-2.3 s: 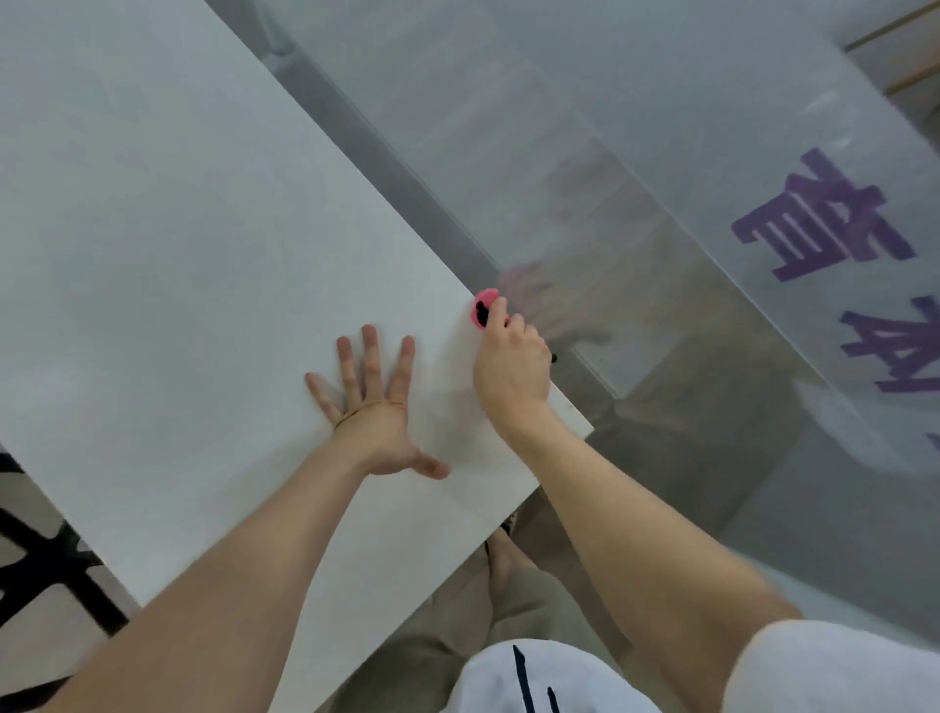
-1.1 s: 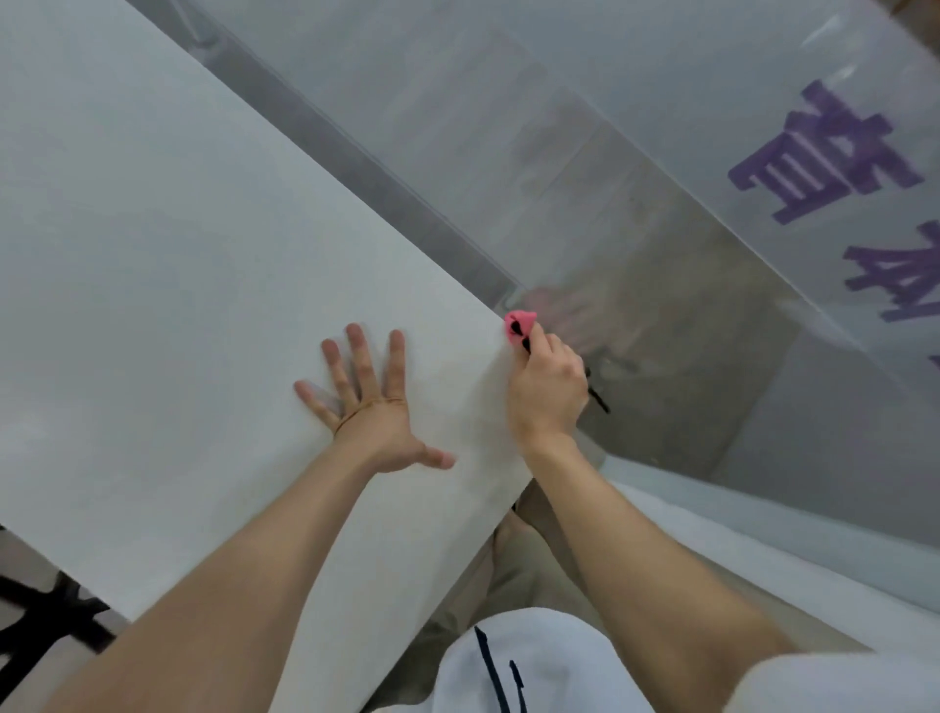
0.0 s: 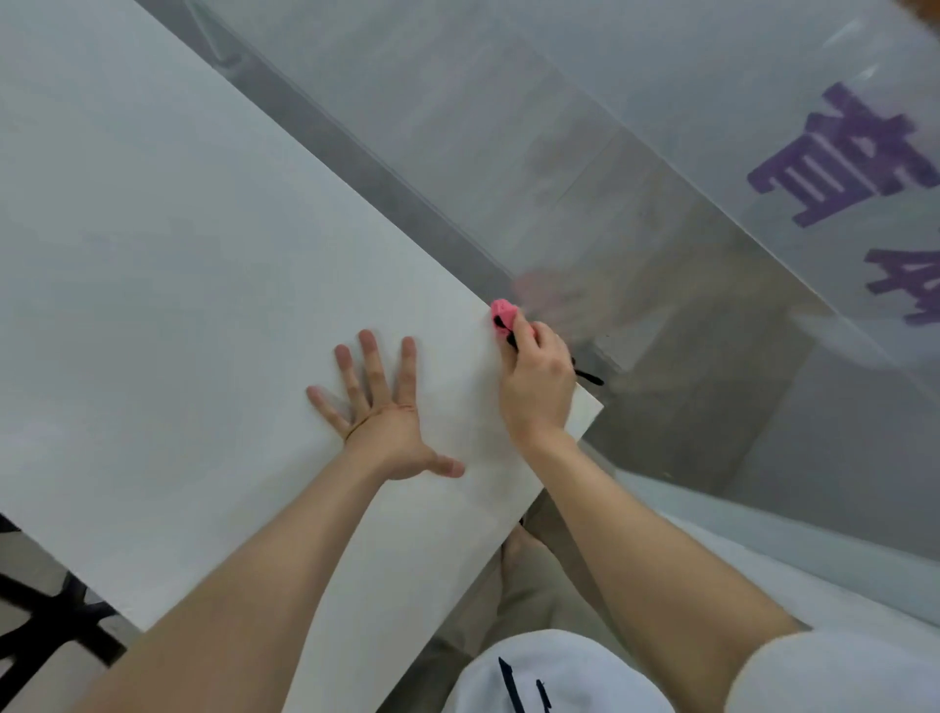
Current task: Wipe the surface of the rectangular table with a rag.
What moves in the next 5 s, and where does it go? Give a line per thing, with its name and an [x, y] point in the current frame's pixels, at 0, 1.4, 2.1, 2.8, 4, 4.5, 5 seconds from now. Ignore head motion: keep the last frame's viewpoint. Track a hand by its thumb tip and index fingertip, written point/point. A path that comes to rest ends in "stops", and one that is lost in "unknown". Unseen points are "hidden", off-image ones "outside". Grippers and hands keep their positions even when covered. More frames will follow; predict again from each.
pink rag with black trim: [507, 319] [460, 286] [420, 264] [364, 220] [394, 241] [324, 178] [273, 134]
left hand: [472, 475]/[403, 338] [382, 367]/[355, 256] [386, 365]/[359, 256] [384, 365]/[356, 253] [241, 250]/[194, 137] [229, 257]/[174, 135] [232, 256]/[176, 135]
right hand: [512, 333]/[516, 313] [467, 281]/[470, 289] [435, 268]/[430, 248] [363, 220]/[361, 204] [393, 243]/[392, 236] [322, 174]/[328, 165] [284, 130]/[284, 131]

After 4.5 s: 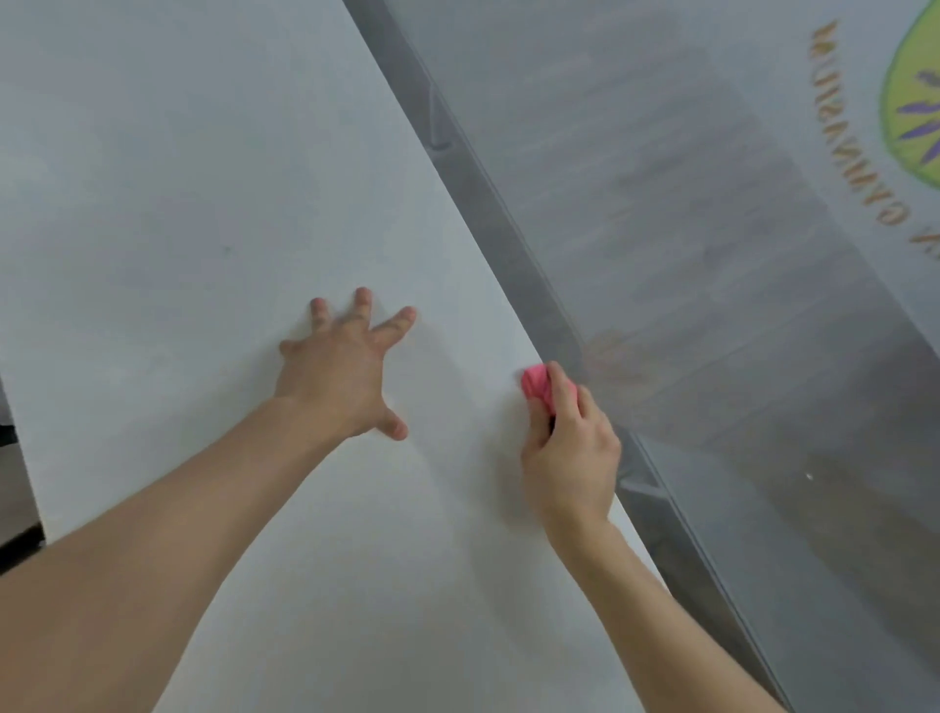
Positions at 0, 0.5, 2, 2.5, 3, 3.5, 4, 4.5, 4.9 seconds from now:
pink rag with black trim: [543, 388] [507, 321] [433, 201] [438, 203] [548, 412] [637, 562] [597, 491] [549, 401] outside
left hand: [412, 432]/[413, 297] [413, 427]/[414, 295] [405, 427]/[411, 292] [407, 431]/[418, 300] [506, 588]/[492, 441] [509, 637]/[500, 472] [508, 634]/[502, 471] [501, 624]/[498, 502] outside/[577, 669]
right hand: [547, 389]/[550, 371] [523, 326]/[517, 318] [454, 220]/[430, 201] [456, 234]/[427, 208] [561, 430]/[543, 405] [641, 581]/[627, 544] [591, 488]/[589, 477] [554, 418]/[541, 408] outside

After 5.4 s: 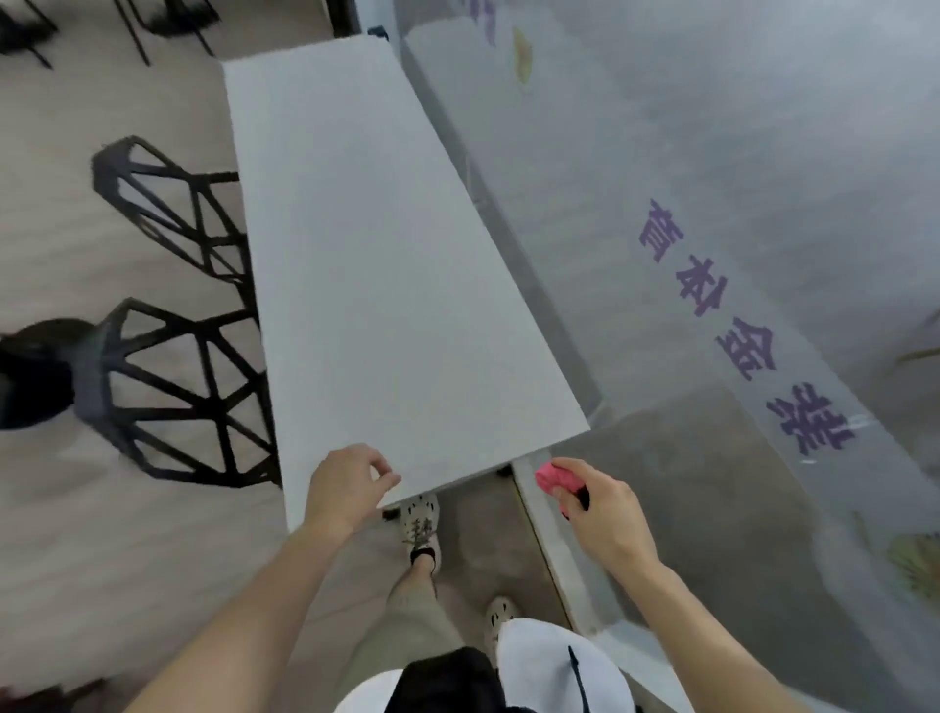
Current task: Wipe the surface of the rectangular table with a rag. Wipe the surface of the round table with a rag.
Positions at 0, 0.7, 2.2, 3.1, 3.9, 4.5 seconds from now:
pink rag with black trim: [560, 481] outside outside outside outside outside
left hand: [400, 475]/[391, 480] outside outside outside outside outside
right hand: [553, 487]/[549, 465] outside outside outside outside outside

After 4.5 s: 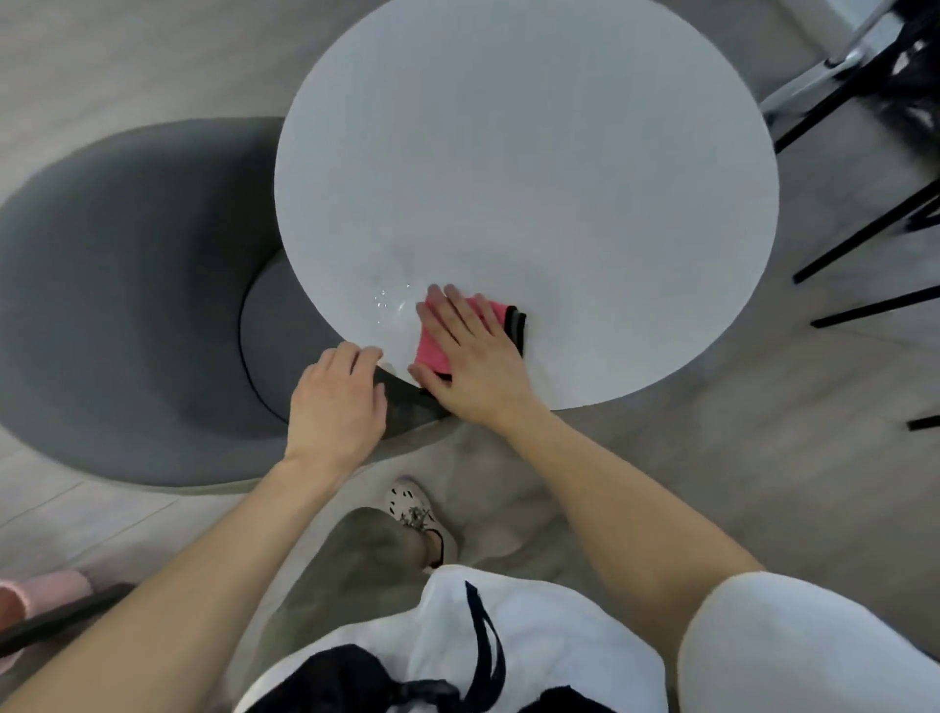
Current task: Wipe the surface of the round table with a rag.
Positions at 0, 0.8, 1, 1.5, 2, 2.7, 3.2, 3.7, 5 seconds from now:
pink rag with black trim: [467, 338] [658, 310] [722, 212] [659, 210] [558, 286] [447, 182] [427, 269] [371, 286] [321, 292]
left hand: [372, 387]/[370, 360] [528, 403]/[474, 383] [544, 410]/[481, 389] [548, 417]/[482, 388] [546, 405]/[474, 385] [507, 388]/[410, 406] [516, 375]/[414, 401] [446, 387]/[394, 382] [442, 381]/[382, 387]
right hand: [418, 359]/[432, 299] [625, 344]/[611, 278] [681, 223]/[710, 169] [628, 249]/[607, 186] [577, 329]/[514, 301] [461, 226]/[398, 199] [457, 301]/[391, 302] [399, 317]/[333, 316] [340, 329]/[283, 325]

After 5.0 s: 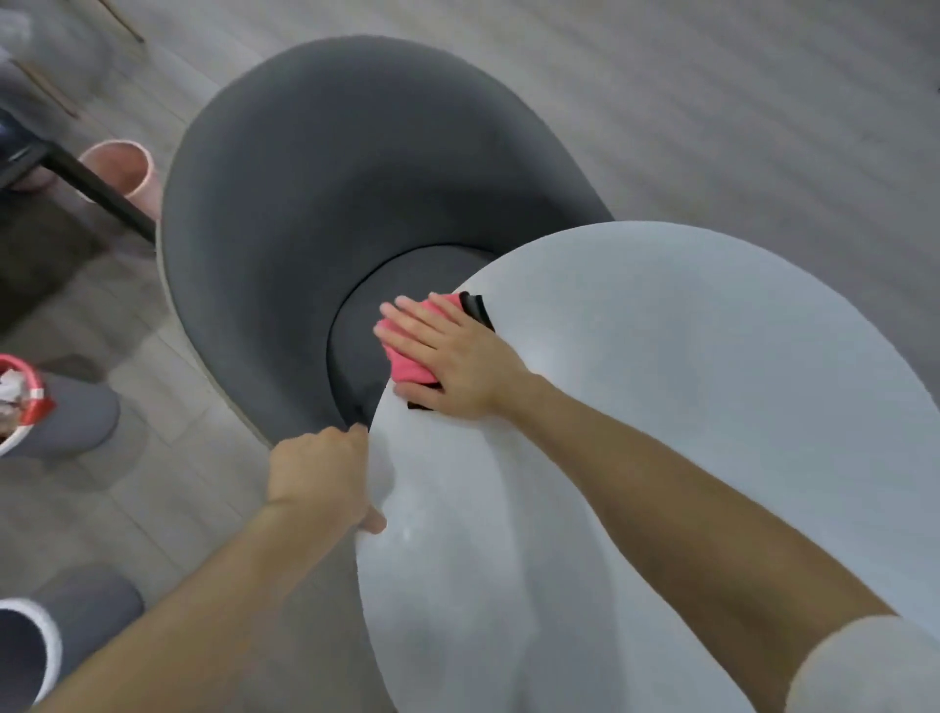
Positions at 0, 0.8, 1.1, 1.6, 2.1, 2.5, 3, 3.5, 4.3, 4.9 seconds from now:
pink rag with black trim: [432, 344] [719, 261] [596, 261] [769, 357] [783, 439] [735, 508] [614, 597] [447, 513] outside outside
left hand: [381, 518]/[351, 455] [496, 446]/[497, 310] [494, 452]/[501, 314] [493, 445]/[497, 313] [485, 447]/[493, 315] [492, 449]/[500, 317] [441, 480]/[500, 345] [384, 473]/[489, 374] [379, 472]/[489, 381] [379, 466]/[486, 377]
right hand: [399, 382]/[383, 324] [676, 253]/[706, 213] [549, 263]/[577, 218] [729, 319]/[792, 313] [749, 390]/[820, 392] [680, 479]/[743, 443] [572, 546]/[643, 537] [407, 477]/[468, 458] outside [558, 671]/[629, 706]

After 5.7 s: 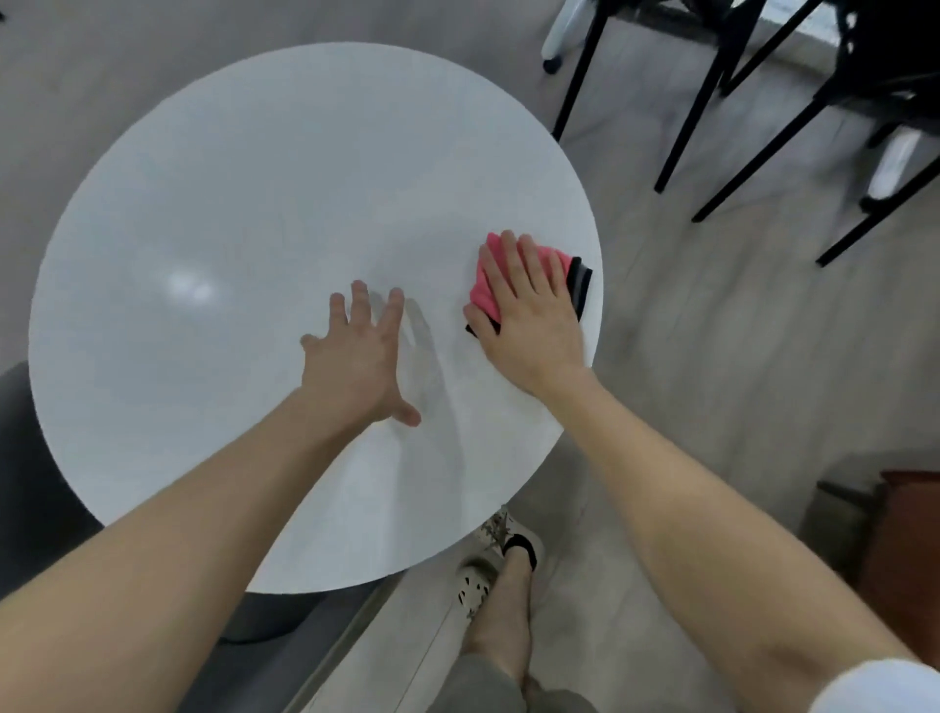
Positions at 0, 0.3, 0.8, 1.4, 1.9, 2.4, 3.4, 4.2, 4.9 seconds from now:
pink rag with black trim: [526, 285] [558, 325] [527, 237] [496, 117] [477, 178] [506, 309] [443, 268] [430, 82] outside
left hand: [424, 422]/[398, 279] [437, 391]/[435, 255] [433, 388]/[432, 245] [430, 380]/[371, 268] [503, 375]/[432, 382] [505, 376]/[426, 386] [459, 349]/[457, 369] [446, 112]/[435, 120] [372, 28]/[358, 38]
right hand: [475, 301]/[495, 246] [515, 352]/[516, 288] [482, 261]/[492, 203] [464, 153]/[455, 101] [494, 220]/[432, 203] [545, 343]/[478, 345] [467, 277]/[454, 269] outside/[342, 23] outside

